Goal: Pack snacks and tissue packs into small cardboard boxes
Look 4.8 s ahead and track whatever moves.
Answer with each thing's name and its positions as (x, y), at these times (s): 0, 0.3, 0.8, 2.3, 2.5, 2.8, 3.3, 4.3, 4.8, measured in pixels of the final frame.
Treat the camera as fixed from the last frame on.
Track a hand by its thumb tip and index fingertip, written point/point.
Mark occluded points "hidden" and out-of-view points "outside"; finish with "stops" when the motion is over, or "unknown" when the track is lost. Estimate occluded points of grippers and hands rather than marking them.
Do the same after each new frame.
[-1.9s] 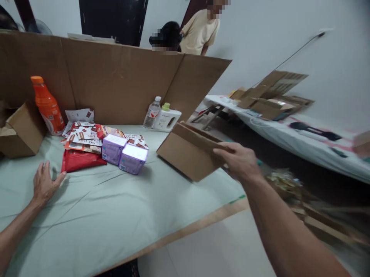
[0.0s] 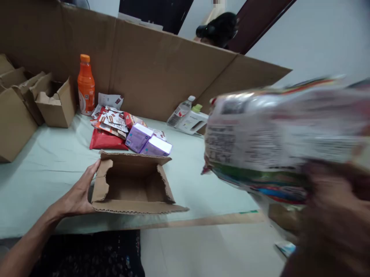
small taped cardboard box: (134, 183) (129, 182) (128, 183) (56, 162) (33, 147) (33, 131) (31, 130) (31, 130) (42, 150)
left hand: (106, 205)/(100, 159) (99, 204)/(94, 160) (95, 205)/(95, 164) (49, 180)/(5, 156) (41, 162)/outside (52, 154)/outside (70, 169)/(54, 151) (34, 162)/(22, 146) (17, 162)/(23, 158)

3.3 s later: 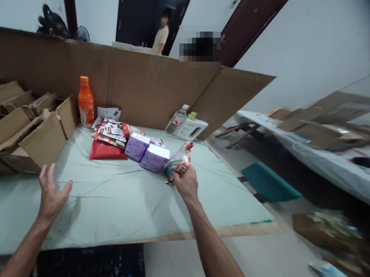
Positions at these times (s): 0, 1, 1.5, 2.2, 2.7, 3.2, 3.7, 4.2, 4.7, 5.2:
small taped cardboard box: (40, 141) (40, 141) (46, 162) (100, 199) (99, 190) (103, 191) (108, 191) (107, 192) stops
multicolored snack bag: (177, 164) (178, 160) (179, 165) (179, 165) (179, 165) (179, 165) (179, 165) (182, 164) (182, 109) (100, 188)
left hand: (71, 179)/(57, 163) (39, 173)/(29, 158) (24, 173)/(29, 169) (59, 214)/(67, 219) (63, 204)/(79, 199) (74, 200)/(69, 198) (72, 208)/(77, 183) (76, 209)/(79, 183) (79, 210)/(79, 176) (81, 209)/(74, 167)

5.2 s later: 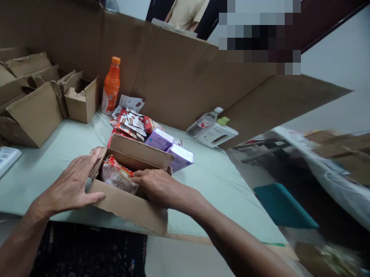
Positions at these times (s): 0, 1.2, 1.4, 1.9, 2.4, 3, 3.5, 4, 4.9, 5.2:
small taped cardboard box: (132, 183) (134, 174) (135, 173) (133, 177) (131, 175) (197, 212) (236, 154) stops
multicolored snack bag: (120, 175) (132, 171) (132, 171) hidden hidden hidden hidden hidden hidden hidden
purple tissue pack: (180, 158) (180, 158) (180, 158) (180, 158) (180, 158) (180, 158) (180, 158) (180, 158) (174, 164) (173, 163)
small cardboard box: (81, 99) (81, 99) (81, 99) (81, 99) (81, 99) (81, 99) (81, 99) (81, 99) (83, 106) (79, 143)
left hand: (102, 191)/(102, 149) (106, 173)/(110, 156) (109, 169)/(110, 151) (109, 172)/(119, 158) (107, 173)/(118, 163) (124, 191)/(132, 176) (129, 187)/(134, 177) (130, 195)/(134, 182) (83, 98)/(81, 106) (61, 144)/(60, 143)
right hand: (144, 186)/(133, 189) (167, 199)/(157, 191) (172, 185)/(162, 168) (147, 205)/(143, 176) (146, 206)/(137, 176) (224, 242)/(221, 213) (241, 157)/(252, 152) (222, 167)/(231, 158) (168, 171)/(176, 165) (167, 169)/(176, 162)

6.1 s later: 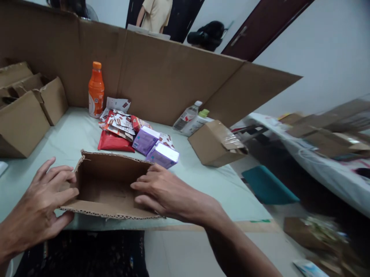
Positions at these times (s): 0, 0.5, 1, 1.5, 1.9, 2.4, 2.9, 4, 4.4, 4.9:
purple tissue pack: (164, 156) (163, 156) (130, 167) (88, 181) (99, 177) (99, 177) (99, 177) (99, 177) hidden hidden
purple tissue pack: (146, 141) (146, 141) (146, 141) (146, 141) (145, 142) (212, 126) (134, 183) (128, 175) hidden hidden
small cardboard box: (113, 186) (121, 190) (120, 187) (117, 185) (120, 183) (118, 183) (116, 184) (117, 180) (118, 179) (161, 184)
left hand: (67, 203)/(80, 197) (65, 200)/(85, 198) (74, 199)/(85, 198) (69, 202)/(81, 200) (72, 198)/(84, 197) (74, 195)/(89, 192) (83, 203)/(87, 201) (85, 188)/(87, 163) (88, 189)/(100, 174) (94, 187)/(99, 169)
right hand: (131, 198)/(133, 200) (162, 158)/(164, 145) unknown

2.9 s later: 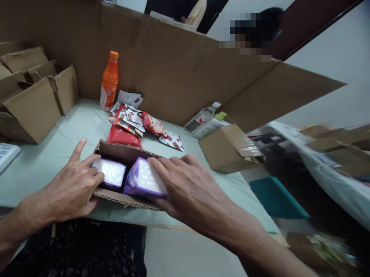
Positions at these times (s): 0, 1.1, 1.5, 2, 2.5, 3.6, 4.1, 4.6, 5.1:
purple tissue pack: (145, 178) (141, 170) hidden hidden hidden hidden hidden hidden hidden
small cardboard box: (128, 177) (130, 174) (131, 175) (168, 182) (263, 186) (263, 190) stops
small cardboard box: (30, 111) (30, 111) (30, 111) hidden hidden (29, 111) (109, 160) (114, 159) (113, 163)
red snack bag: (124, 137) (124, 137) (124, 137) (124, 137) (124, 137) (124, 137) (124, 137) (119, 132) (155, 150)
left hand: (94, 192)/(98, 190) (96, 178)/(102, 154) (98, 179)/(111, 166) (104, 178)/(110, 161) (111, 177)/(115, 169) (16, 108)/(15, 99) (69, 173)/(79, 175) (76, 173)/(88, 173) (70, 177)/(85, 175)
right hand: (149, 188)/(149, 174) (165, 174)/(159, 154) (149, 206)/(140, 176) (188, 209)/(180, 182) (279, 203)/(284, 194) (112, 193)/(108, 177) (151, 161)/(145, 155) (129, 144)/(125, 139) (157, 148)/(151, 148)

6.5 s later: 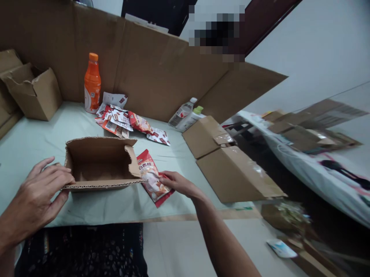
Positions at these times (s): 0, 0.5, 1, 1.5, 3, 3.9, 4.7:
small cardboard box: (102, 164) (102, 165) (105, 168) (110, 166) (115, 177) (117, 179) (121, 178)
red snack bag: (154, 178) (165, 158) (96, 161) (104, 168) (112, 177) stops
white printed snack pouch: (118, 117) (118, 117) (118, 117) (118, 117) (156, 160) (207, 124) (111, 167)
left hand: (65, 187)/(75, 185) (64, 185)/(77, 186) (65, 181)/(77, 185) (71, 178)/(83, 181) (80, 192)/(96, 184) (80, 194)/(93, 183) (83, 195)/(94, 187)
right hand: (158, 179)/(157, 179) (163, 163)/(168, 160) (118, 170)/(112, 163) (122, 167)/(119, 165) (156, 154)/(155, 157) (183, 152)/(177, 153) (130, 166)/(121, 160)

